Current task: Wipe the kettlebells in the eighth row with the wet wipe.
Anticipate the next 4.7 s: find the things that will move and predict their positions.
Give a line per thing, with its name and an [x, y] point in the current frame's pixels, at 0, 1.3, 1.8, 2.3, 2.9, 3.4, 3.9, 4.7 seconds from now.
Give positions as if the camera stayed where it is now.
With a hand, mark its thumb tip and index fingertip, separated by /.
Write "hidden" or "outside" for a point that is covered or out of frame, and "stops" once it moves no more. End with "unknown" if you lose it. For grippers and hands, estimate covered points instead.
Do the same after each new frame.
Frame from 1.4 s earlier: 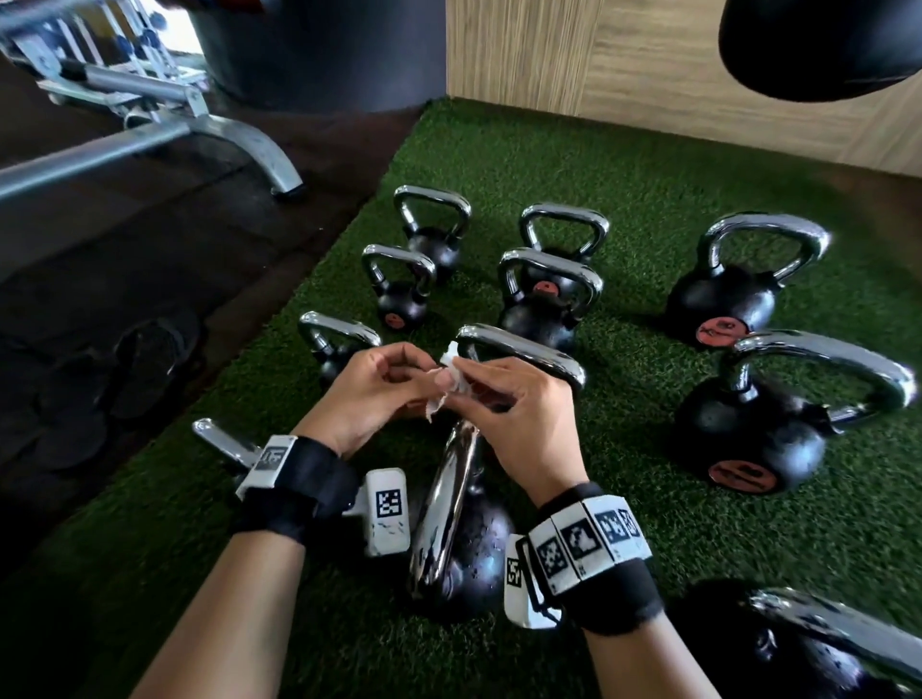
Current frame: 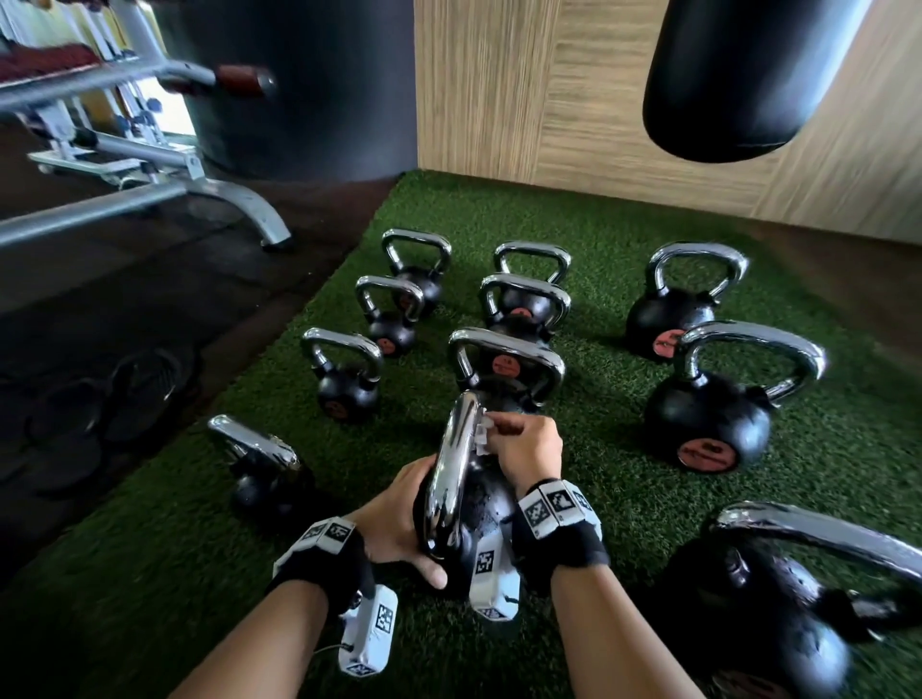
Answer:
white wet wipe: [483, 431] [456, 512] [456, 559] [468, 524] [468, 518] [473, 482] [437, 462] [450, 424]
black kettlebell with chrome handle: [464, 504] [462, 525] [460, 518] [461, 517] [460, 514] [459, 514] [460, 511] [458, 495]
left hand: [448, 588]/[460, 454] [445, 585]/[441, 461] [455, 576]/[446, 472] [446, 587]/[440, 471] [443, 585]/[440, 462] [452, 590]/[452, 468] [446, 589]/[456, 467] [461, 556]/[466, 466]
right hand: [481, 426]/[483, 412] [463, 518]/[466, 496] [463, 555]/[465, 538] [463, 517]/[450, 522] [467, 513]/[446, 524] [461, 491]/[460, 470] [446, 470]/[468, 450] [469, 426]/[475, 445]

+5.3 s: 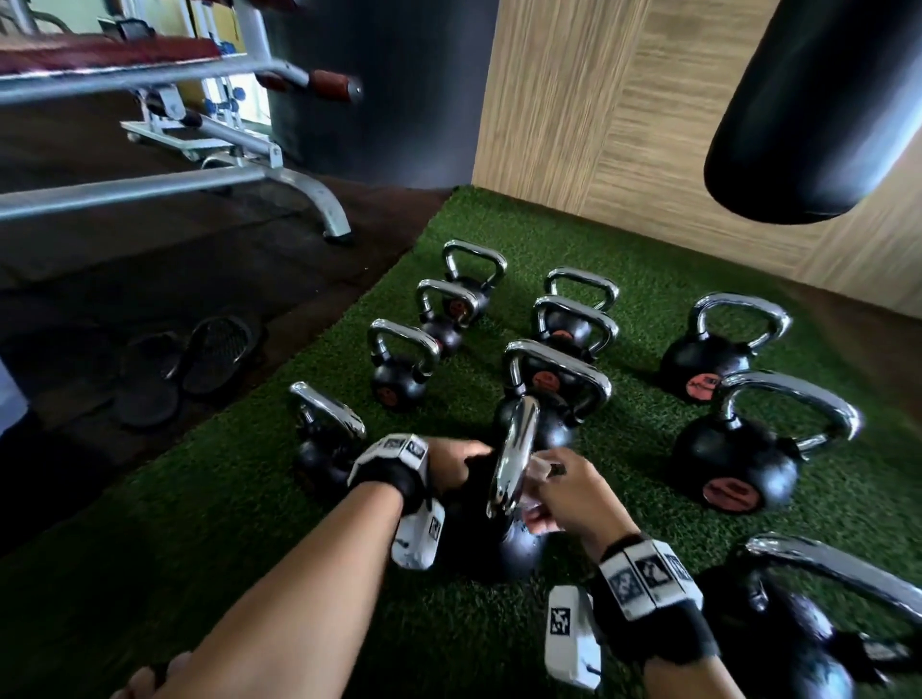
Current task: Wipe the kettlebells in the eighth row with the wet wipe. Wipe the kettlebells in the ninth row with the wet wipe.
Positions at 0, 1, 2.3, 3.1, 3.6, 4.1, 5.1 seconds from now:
white wet wipe: [539, 470] hidden outside [878, 576] [909, 581] outside [893, 674]
black kettlebell with chrome handle: [800, 631] [800, 631] [808, 650] [789, 645] [788, 644] [803, 647] [863, 675]
left hand: [477, 488]/[492, 449] [481, 428]/[496, 408] [774, 621]/[701, 522] [789, 615]/[751, 617] [776, 609]/[751, 615] [791, 616]/[762, 619] [830, 612]/[819, 638]
right hand: [521, 480]/[522, 475] [518, 514]/[542, 510] outside [902, 577]/[892, 553] outside/[914, 583] outside outside

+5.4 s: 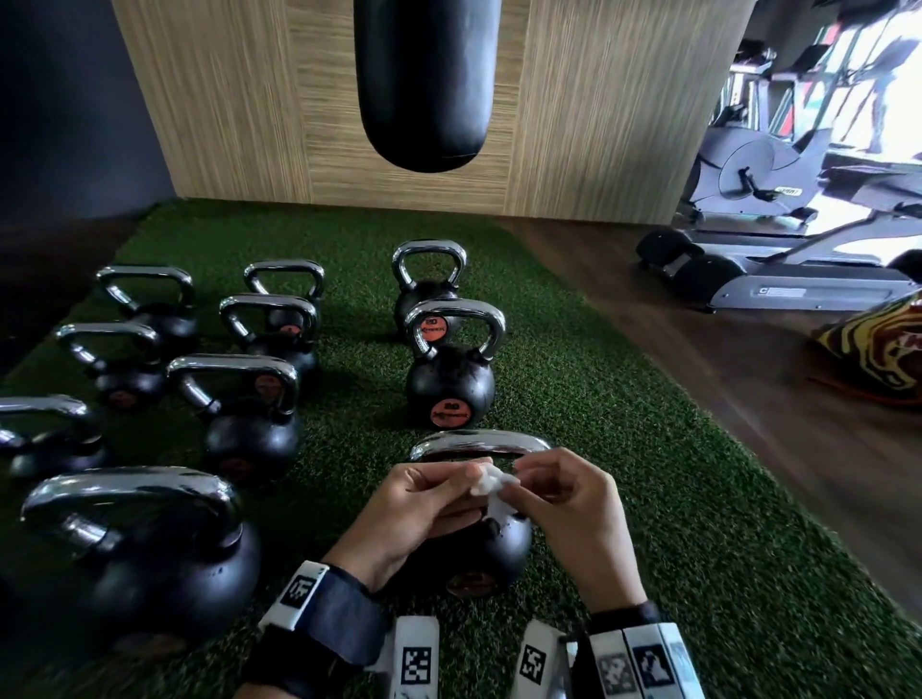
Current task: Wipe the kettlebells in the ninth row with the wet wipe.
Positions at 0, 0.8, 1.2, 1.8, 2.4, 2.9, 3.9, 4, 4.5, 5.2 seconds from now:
white wet wipe: [493, 483] [486, 432] [430, 440] [408, 497] [433, 456] [465, 449] [474, 425] [471, 443] [467, 484] [454, 543]
left hand: [478, 473]/[496, 469] [486, 444]/[489, 421] [423, 438]/[424, 426] [409, 501]/[408, 480] [435, 454]/[429, 451] [468, 450]/[463, 445] [470, 429]/[473, 417] [469, 441]/[470, 430] [473, 489]/[464, 476] [454, 547]/[460, 527]
right hand: [500, 492]/[515, 473] [503, 496]/[518, 495] [508, 496]/[520, 493] [504, 500]/[522, 487] [510, 563]/[529, 548] [509, 515]/[514, 491] [500, 510]/[509, 481] stops

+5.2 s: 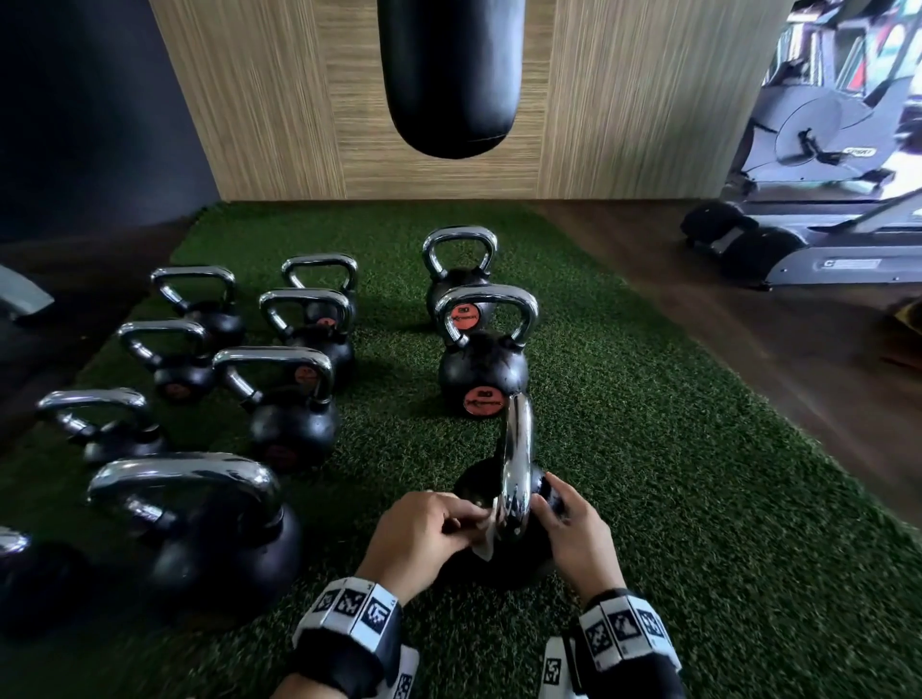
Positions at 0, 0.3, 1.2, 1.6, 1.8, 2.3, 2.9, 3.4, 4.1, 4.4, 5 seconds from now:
white wet wipe: [487, 530] [477, 467] [565, 456] [572, 473] [552, 452] [544, 424] [535, 411] [503, 479] [500, 519] [496, 505] [486, 478]
left hand: [487, 534]/[492, 514] [471, 480]/[473, 458] [537, 585]/[491, 453] [509, 546]/[508, 453] [508, 545]/[503, 455] [509, 537]/[492, 450] [507, 536]/[490, 454] [506, 531]/[501, 463] [515, 540]/[511, 468] [520, 549]/[507, 456] [514, 551]/[492, 454]
right hand: [532, 495]/[544, 473] [543, 450]/[546, 434] [566, 461]/[564, 455] [570, 467]/[582, 462] [554, 444]/[557, 439] [544, 423]/[547, 412] [542, 415]/[536, 400] [500, 481]/[505, 470] [500, 524]/[491, 500] [496, 506]/[480, 498] [474, 494]/[464, 488]

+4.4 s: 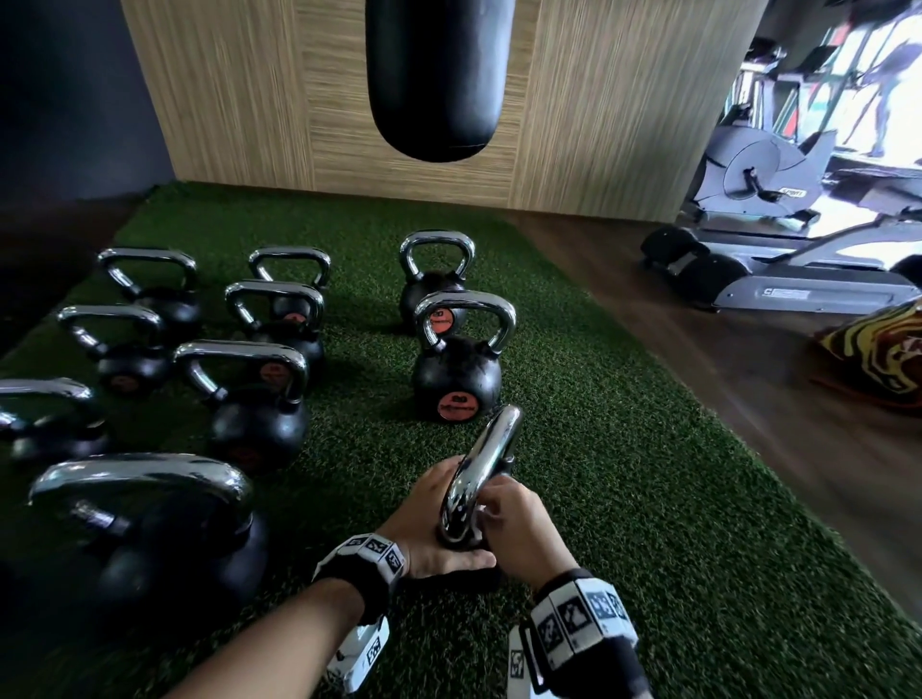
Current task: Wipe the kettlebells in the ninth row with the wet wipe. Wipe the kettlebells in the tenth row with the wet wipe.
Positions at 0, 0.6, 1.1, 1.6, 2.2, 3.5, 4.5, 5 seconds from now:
white wet wipe: [478, 511] [469, 484] [462, 463] [512, 444] [521, 434] [529, 467] [555, 425] [556, 332]
left hand: [498, 555]/[487, 462] [493, 558]/[472, 460] [499, 552]/[501, 465] [493, 553]/[467, 457] [492, 558]/[470, 456] [463, 508]/[482, 426] [420, 386]/[465, 349] [415, 356]/[406, 334]
right hand: [476, 513]/[460, 505] [458, 501]/[448, 494] [477, 484]/[482, 463] [499, 462]/[518, 446] [512, 440]/[527, 432] [530, 448]/[513, 420] [558, 433]/[541, 419] [550, 343]/[542, 310]

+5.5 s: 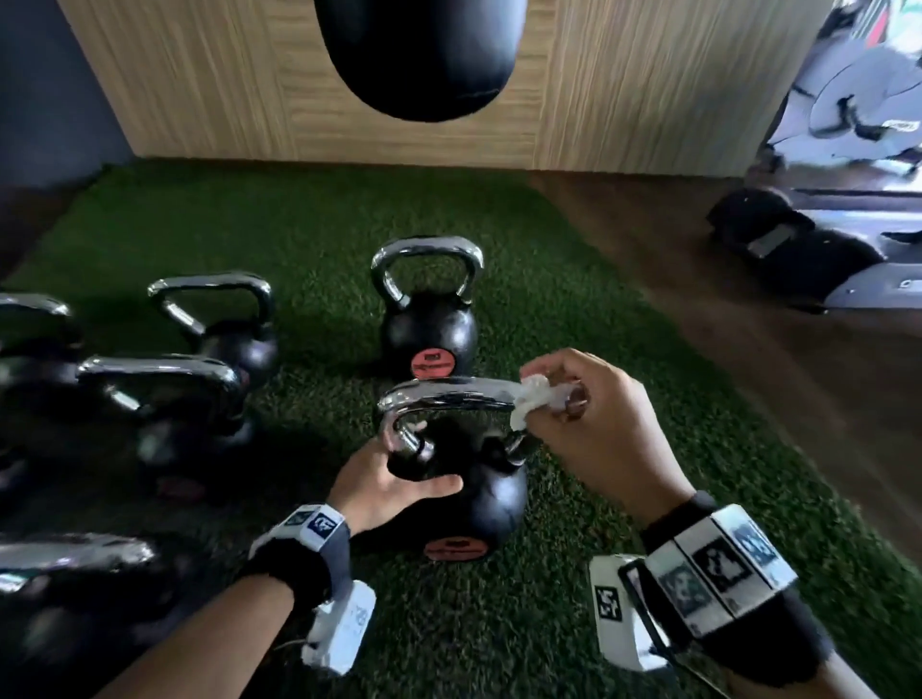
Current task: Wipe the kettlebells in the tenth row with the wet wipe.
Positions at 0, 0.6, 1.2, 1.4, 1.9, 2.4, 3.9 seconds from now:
white wet wipe: [536, 399] [491, 382] [512, 389] [548, 396] [557, 416] [536, 492] [445, 386]
left hand: [463, 479]/[430, 440] [450, 461]/[431, 429] [450, 457]/[435, 441] [453, 455]/[433, 444] [447, 456]/[427, 436] [442, 473]/[397, 487] [426, 389]/[434, 360]
right hand: [530, 417]/[523, 380] [492, 388]/[471, 359] [530, 400]/[520, 411] [555, 397]/[559, 418] [555, 421]/[557, 437] [531, 481]/[558, 508] [488, 458]/[503, 442]

